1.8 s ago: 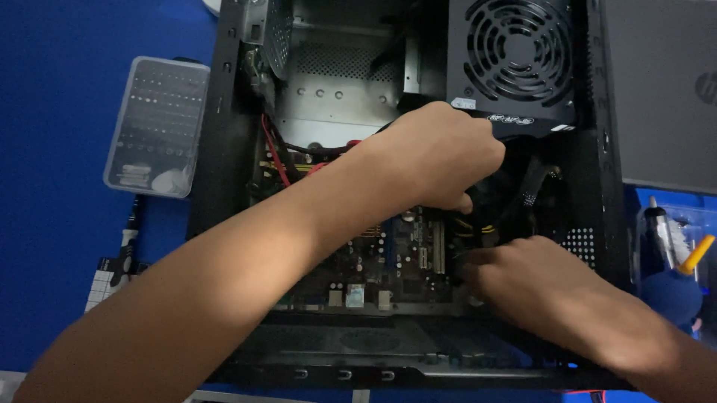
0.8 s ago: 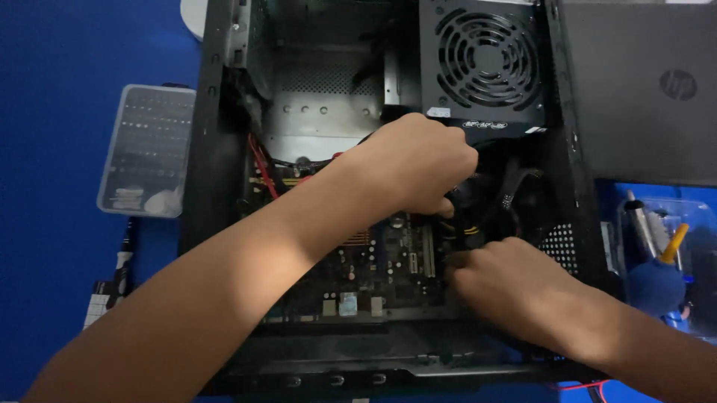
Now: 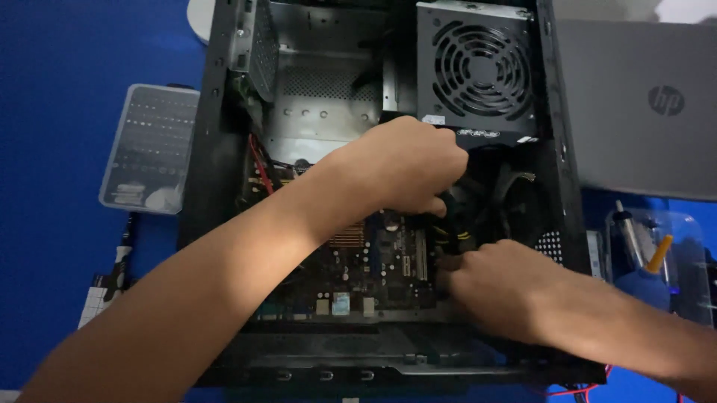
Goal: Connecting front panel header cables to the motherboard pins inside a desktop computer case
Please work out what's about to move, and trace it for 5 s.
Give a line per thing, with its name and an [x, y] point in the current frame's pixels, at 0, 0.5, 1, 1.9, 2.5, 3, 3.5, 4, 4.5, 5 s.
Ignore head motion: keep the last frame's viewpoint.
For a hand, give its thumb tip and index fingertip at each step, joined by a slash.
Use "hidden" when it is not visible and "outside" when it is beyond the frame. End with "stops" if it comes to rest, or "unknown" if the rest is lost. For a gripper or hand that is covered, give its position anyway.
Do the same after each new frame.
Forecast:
black sleeved CPU power cable with yellow wires: [448, 264] [401, 220] [411, 218] [413, 224] [448, 145] [449, 154] [434, 172] [416, 185] [397, 186] [380, 191]
bundle of black power supply cables: [462, 193] [450, 161] [448, 157] [447, 156] [431, 184] [432, 193] [420, 145] [426, 142] [424, 139] [427, 145]
left hand: [437, 211]/[425, 183] [423, 153]/[427, 166] [419, 141]/[431, 161] [413, 150]/[431, 164] [434, 145]/[430, 148] [448, 142]/[438, 152] [447, 134]/[443, 132] [442, 125]/[440, 109] stops
right hand: [460, 296]/[462, 293] [410, 229]/[416, 228] [408, 227]/[433, 237] [398, 233]/[387, 245] [421, 142]/[408, 146] [417, 166]/[405, 166] [405, 180]/[404, 191] [400, 186]/[414, 198] [386, 192]/[388, 189] [380, 195]/[390, 199]

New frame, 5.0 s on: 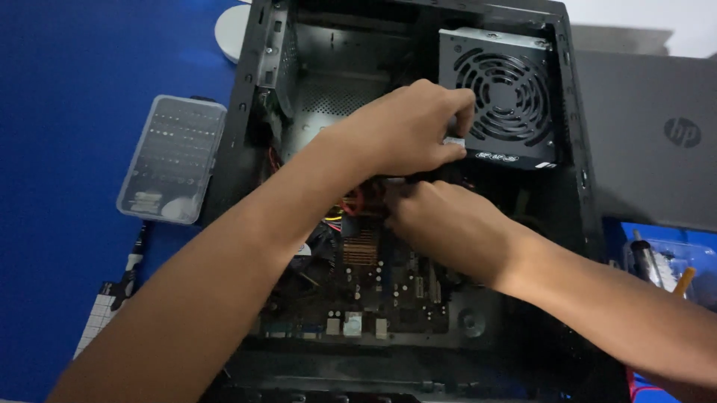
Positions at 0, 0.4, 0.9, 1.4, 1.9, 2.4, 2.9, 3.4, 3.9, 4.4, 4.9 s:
black sleeved CPU power cable with yellow wires: [398, 213] [408, 196] [408, 201] [409, 204] [409, 206] [405, 207] [416, 221] [403, 253] [410, 269] [399, 258] [407, 262]
bundle of black power supply cables: [448, 170] [425, 163] [423, 159] [418, 160] [417, 162] [413, 164] [416, 162] [426, 164] stops
left hand: [466, 147]/[460, 132] [456, 121]/[426, 116] [341, 180]/[343, 175] [345, 190]/[345, 172] [351, 192]/[350, 174] [351, 203]/[343, 178] [348, 205]/[347, 176] [351, 199]/[349, 171] [351, 198]/[349, 168] [349, 189]/[356, 165] [348, 184]/[358, 169]
right hand: [398, 216]/[408, 222] [400, 205]/[408, 202] [396, 209]/[424, 206] [406, 214]/[422, 206] [405, 213]/[422, 211] [401, 212]/[408, 198] [399, 219]/[411, 216] [402, 244]/[379, 248] [405, 251]/[369, 276] [396, 250]/[380, 270] [393, 270]/[391, 266]

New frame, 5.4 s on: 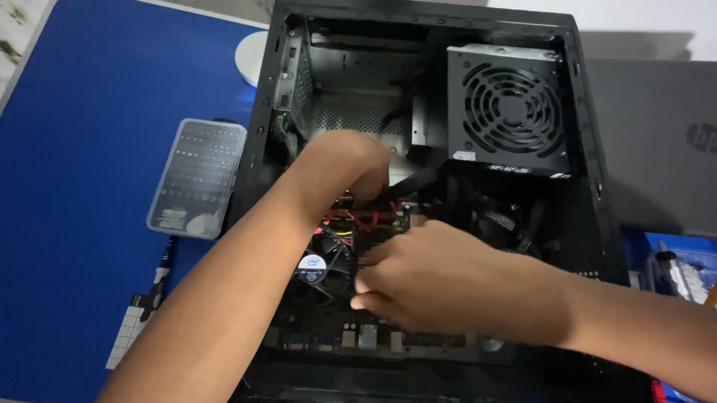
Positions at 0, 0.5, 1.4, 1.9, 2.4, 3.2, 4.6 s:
black sleeved CPU power cable with yellow wires: [370, 291] [416, 243] [332, 297] [325, 282] [334, 285] [320, 283] [390, 258]
bundle of black power supply cables: [437, 181] [441, 187] [441, 188] [440, 185] [446, 193] stops
left hand: [361, 197]/[360, 191] [360, 192]/[367, 185] [363, 196]/[365, 188] [365, 197]/[370, 180] [354, 195]/[351, 199] [318, 199]/[330, 189] [305, 190]/[316, 181]
right hand: [357, 302]/[383, 297] [328, 302]/[319, 310] [347, 309]/[374, 309] [366, 268]/[329, 273] [378, 267]/[333, 270] [338, 273]/[330, 276] [292, 300]/[305, 313]

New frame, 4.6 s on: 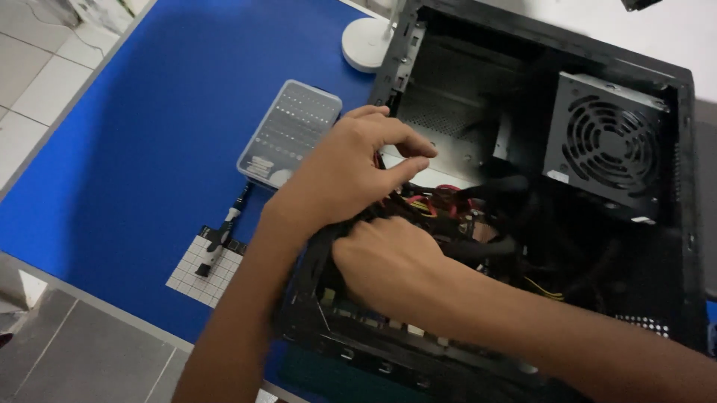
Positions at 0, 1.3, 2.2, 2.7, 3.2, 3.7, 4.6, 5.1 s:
black sleeved CPU power cable with yellow wires: [470, 249] [470, 247] [465, 251] [462, 249] [460, 262] [460, 242] [464, 243] [463, 253]
right hand: [363, 266]/[376, 279] [355, 271]/[363, 280] [358, 273]/[358, 279] [353, 269]/[363, 282] [340, 272]/[348, 293] [352, 264]/[359, 283] [354, 274]/[362, 283] [352, 277]/[362, 292]

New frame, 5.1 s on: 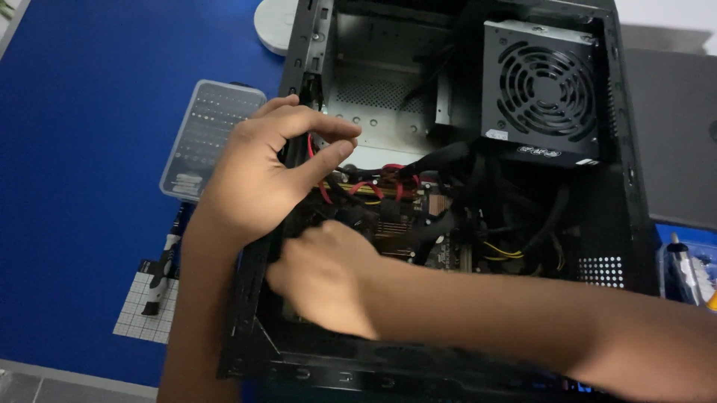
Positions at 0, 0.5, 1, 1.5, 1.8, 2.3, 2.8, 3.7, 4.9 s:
black sleeved CPU power cable with yellow wires: [412, 238] [425, 253] [417, 264] [414, 263] [430, 254] [421, 356] [421, 356] [438, 346] [373, 274]
right hand: [304, 286]/[317, 300] [282, 303]/[291, 301] [281, 286]/[297, 292] [277, 294]/[292, 297] [277, 303]/[293, 301] [323, 270]/[326, 239] [422, 244]/[420, 235] [463, 372]/[474, 368] [368, 289]/[374, 275]

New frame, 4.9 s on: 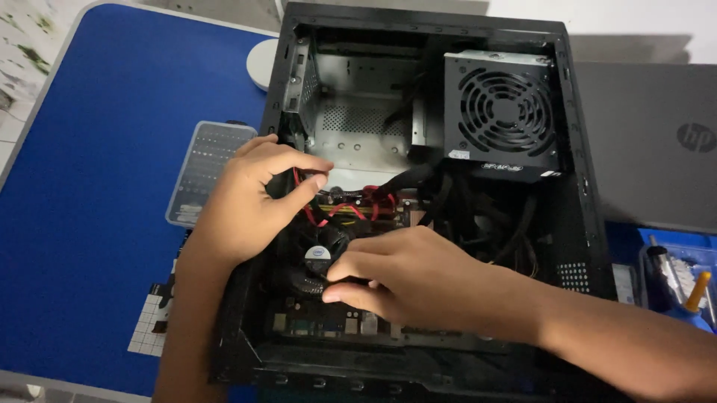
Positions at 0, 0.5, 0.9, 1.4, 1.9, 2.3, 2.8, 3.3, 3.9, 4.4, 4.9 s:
black sleeved CPU power cable with yellow wires: [336, 285] [327, 331] [321, 329] [342, 347] [350, 338] [339, 322] [381, 324] stops
bundle of black power supply cables: [448, 196] [448, 196] [448, 196] [448, 196] [448, 196] [448, 196] [448, 196] [448, 196] [440, 195] [463, 203] [466, 221]
left hand: [323, 179]/[331, 172] [326, 181]/[331, 173] [327, 179]/[333, 169] [324, 178]/[332, 169] [327, 178]/[335, 167] [327, 177]/[333, 166] [325, 180]/[333, 167] [338, 198]/[341, 176] [413, 191]/[401, 195] [457, 255]/[446, 238] [462, 262]/[447, 241]
right hand: [330, 299]/[337, 286] [325, 352]/[332, 338] [323, 346]/[326, 343] [353, 349]/[367, 351] [355, 356]/[363, 346] [355, 329]/[362, 327] [334, 277]/[368, 279] [362, 207]/[369, 207] [453, 178]/[448, 181] [480, 221]/[487, 231] [480, 253]/[491, 253]

